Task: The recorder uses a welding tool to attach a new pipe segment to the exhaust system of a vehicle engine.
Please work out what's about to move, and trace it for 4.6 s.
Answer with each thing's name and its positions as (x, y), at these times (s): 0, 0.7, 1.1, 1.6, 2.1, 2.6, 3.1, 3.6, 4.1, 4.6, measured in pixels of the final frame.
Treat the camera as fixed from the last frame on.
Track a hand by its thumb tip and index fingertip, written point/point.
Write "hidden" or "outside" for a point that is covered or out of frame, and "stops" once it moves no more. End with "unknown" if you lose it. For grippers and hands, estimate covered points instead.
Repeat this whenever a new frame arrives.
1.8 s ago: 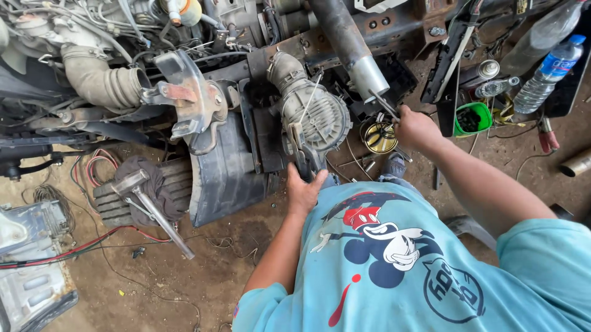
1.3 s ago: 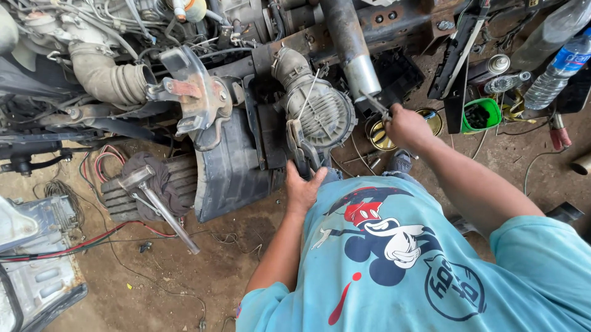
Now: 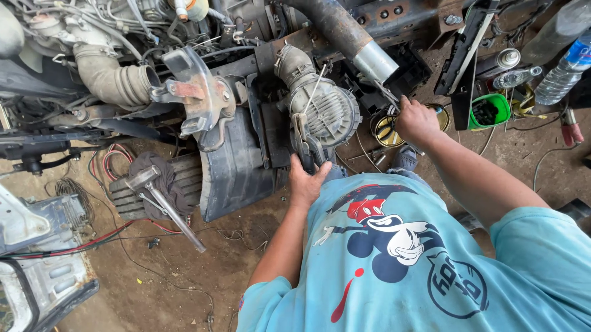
welding electrode holder with rod: (304, 141) (305, 140) (306, 139) (303, 129) (307, 114) (303, 96) (304, 102) (310, 114) stops
metal exhaust pipe with silver end: (349, 35) (342, 42) (359, 40) (362, 39) (364, 39) (361, 39) (368, 37) (368, 33) (371, 29) (379, 46)
locking pliers: (390, 96) (379, 101) (393, 93) (402, 87) (404, 88) (405, 87) (412, 84) (416, 83) (419, 81) (419, 99)
left hand: (330, 164)/(309, 157) (331, 162)/(310, 157) (332, 161)/(311, 158) (332, 151)/(306, 145) (321, 134)/(300, 129) (313, 109)/(298, 110) (314, 122)/(291, 117) (176, 199)/(164, 206) (192, 217)/(178, 225) (195, 219)/(188, 225)
right hand: (406, 115)/(406, 99) (391, 121)/(394, 105) (393, 109)/(396, 109) (400, 102)/(404, 110) (401, 105)/(403, 114) (402, 105)/(405, 118) (410, 101)/(411, 112) (413, 100)/(413, 114) (415, 99)/(414, 113) (415, 115)/(417, 125)

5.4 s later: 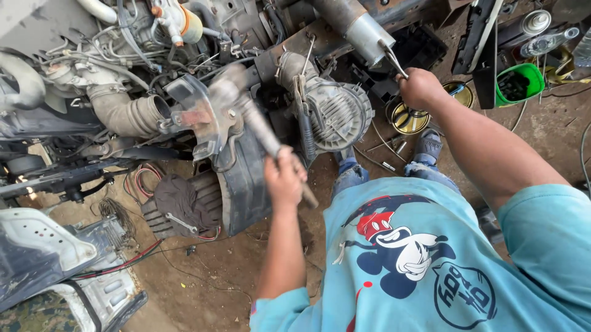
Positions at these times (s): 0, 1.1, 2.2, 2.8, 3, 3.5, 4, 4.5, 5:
welding electrode holder with rod: (304, 113) (304, 113) (304, 113) (304, 113) (304, 113) (304, 113) (304, 113) (304, 113) (322, 126)
steel hammer: (261, 131) (339, 66) (348, 63) (348, 57) (345, 66) (238, 182) (201, 238) (197, 229) (210, 224)
metal exhaust pipe with silver end: (350, 18) (340, 20) (351, 14) (340, 15) (347, 22) (355, 14) (349, 29) (378, 20) (372, 31)
locking pliers: (393, 61) (386, 72) (398, 58) (397, 64) (394, 64) (422, 71) (423, 78) (439, 67) (418, 80)
left hand: (284, 151)/(288, 152) (350, 80)/(359, 96) (353, 76)/(355, 95) (351, 75)/(351, 92) (346, 91)/(348, 106) (257, 204)/(259, 202) (215, 235)/(216, 240) (231, 215)/(217, 220) (334, 158)/(319, 152)
right hand: (396, 76)/(403, 83) (391, 87)/(397, 91) (396, 77)/(400, 96) (393, 80)/(398, 98) (391, 83)/(400, 102) (416, 90)/(421, 103) (422, 93)/(424, 104) (434, 87)/(435, 102) (415, 98)/(417, 116)

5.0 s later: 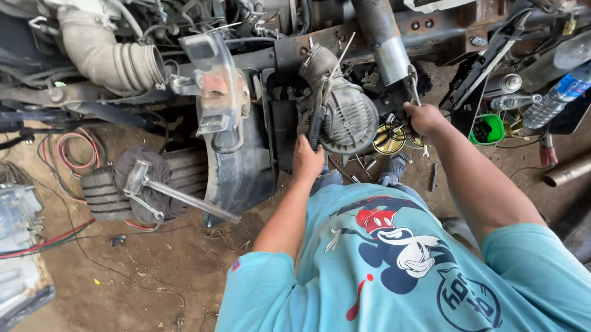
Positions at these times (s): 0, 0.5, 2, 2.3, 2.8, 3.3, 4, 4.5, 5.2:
welding electrode holder with rod: (319, 110) (299, 117) (286, 123) (286, 124) (292, 113) (292, 126) (305, 122) (312, 127) (387, 124)
metal exhaust pipe with silver end: (382, 32) (375, 26) (363, 19) (362, 22) (370, 30) (367, 34) (376, 27) (381, 39) (386, 32)
locking pliers: (412, 88) (400, 89) (388, 82) (392, 82) (401, 88) (401, 89) (400, 90) (409, 99) (412, 93)
left hand: (320, 146)/(307, 138) (304, 149)/(294, 144) (295, 159)/(290, 159) (295, 161)/(290, 163) (298, 153)/(299, 148) (297, 162)/(295, 157) (307, 155)/(304, 153) (316, 159)/(310, 159) (374, 145)/(355, 131)
right hand: (405, 103)/(404, 119) (395, 105)/(393, 117) (385, 98)/(382, 107) (389, 96)/(394, 106) (397, 100)/(397, 118) (398, 103)/(399, 118) (398, 101)/(391, 118) (405, 110)/(401, 122) (407, 104)/(404, 124)

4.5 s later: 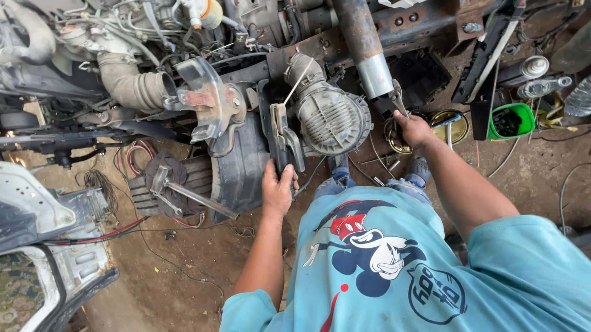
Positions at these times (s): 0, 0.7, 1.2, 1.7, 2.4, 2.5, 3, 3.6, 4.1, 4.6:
welding electrode holder with rod: (282, 137) (351, 130) (350, 127) (354, 118) (353, 115) (351, 116) (353, 115) (320, 126) (331, 137) (349, 123)
left hand: (291, 165)/(288, 166) (343, 151)/(328, 138) (342, 145)/(326, 134) (346, 143)/(330, 135) (344, 141)/(328, 135) (346, 141)/(329, 136) (349, 139)/(332, 136) (320, 151)/(311, 145) (328, 156)/(315, 147) (345, 146)/(329, 140)

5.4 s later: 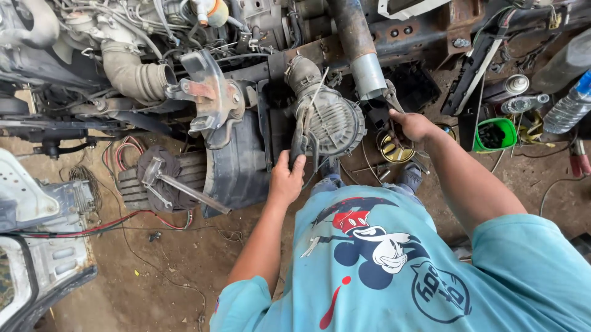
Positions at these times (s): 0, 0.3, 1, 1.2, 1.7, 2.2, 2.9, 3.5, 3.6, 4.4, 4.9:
metal exhaust pipe with silver end: (357, 45) (356, 47) (333, 50) (338, 51) (337, 54) (342, 49) (354, 50) (352, 53) (351, 53) (364, 44) (370, 43)
locking pliers: (392, 99) (395, 102) (390, 105) (397, 104) (393, 102) (388, 93) (391, 104) (380, 108) (379, 108) (383, 95) (396, 92)
right hand: (391, 110)/(388, 128) (390, 118)/(386, 126) (386, 121)/(388, 128) (393, 118)/(392, 121) (390, 114)/(394, 119) (391, 105)/(389, 114) (391, 118)/(383, 118) (379, 128)/(379, 113) (380, 128)/(381, 109) (380, 108)/(380, 118) (392, 104)/(394, 110)

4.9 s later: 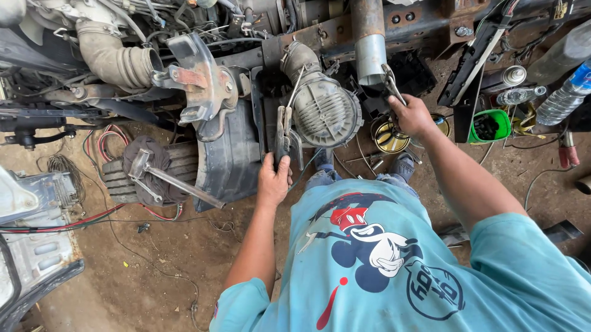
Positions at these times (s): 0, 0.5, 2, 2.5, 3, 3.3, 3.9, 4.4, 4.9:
welding electrode holder with rod: (284, 135) (283, 138) (334, 84) (353, 82) (353, 76) (357, 73) (356, 71) (358, 74) (357, 76)
metal exhaust pipe with silver end: (368, 32) (375, 24) (369, 18) (367, 19) (365, 17) (364, 14) (366, 20) (368, 17) (368, 16)
locking pliers: (392, 85) (396, 76) (391, 67) stops
left hand: (288, 156)/(286, 158) (288, 158)/(285, 159) (329, 109)/(316, 103) (344, 103)/(328, 98) (347, 98)/(329, 95) stops
right hand: (389, 98)/(390, 104) (389, 87)/(390, 94) (385, 76)/(386, 91) (384, 82)/(385, 100) (381, 84)/(384, 104) (380, 82)/(380, 103) (381, 81)/(379, 100) (382, 82)/(384, 104) (382, 83)/(384, 105)

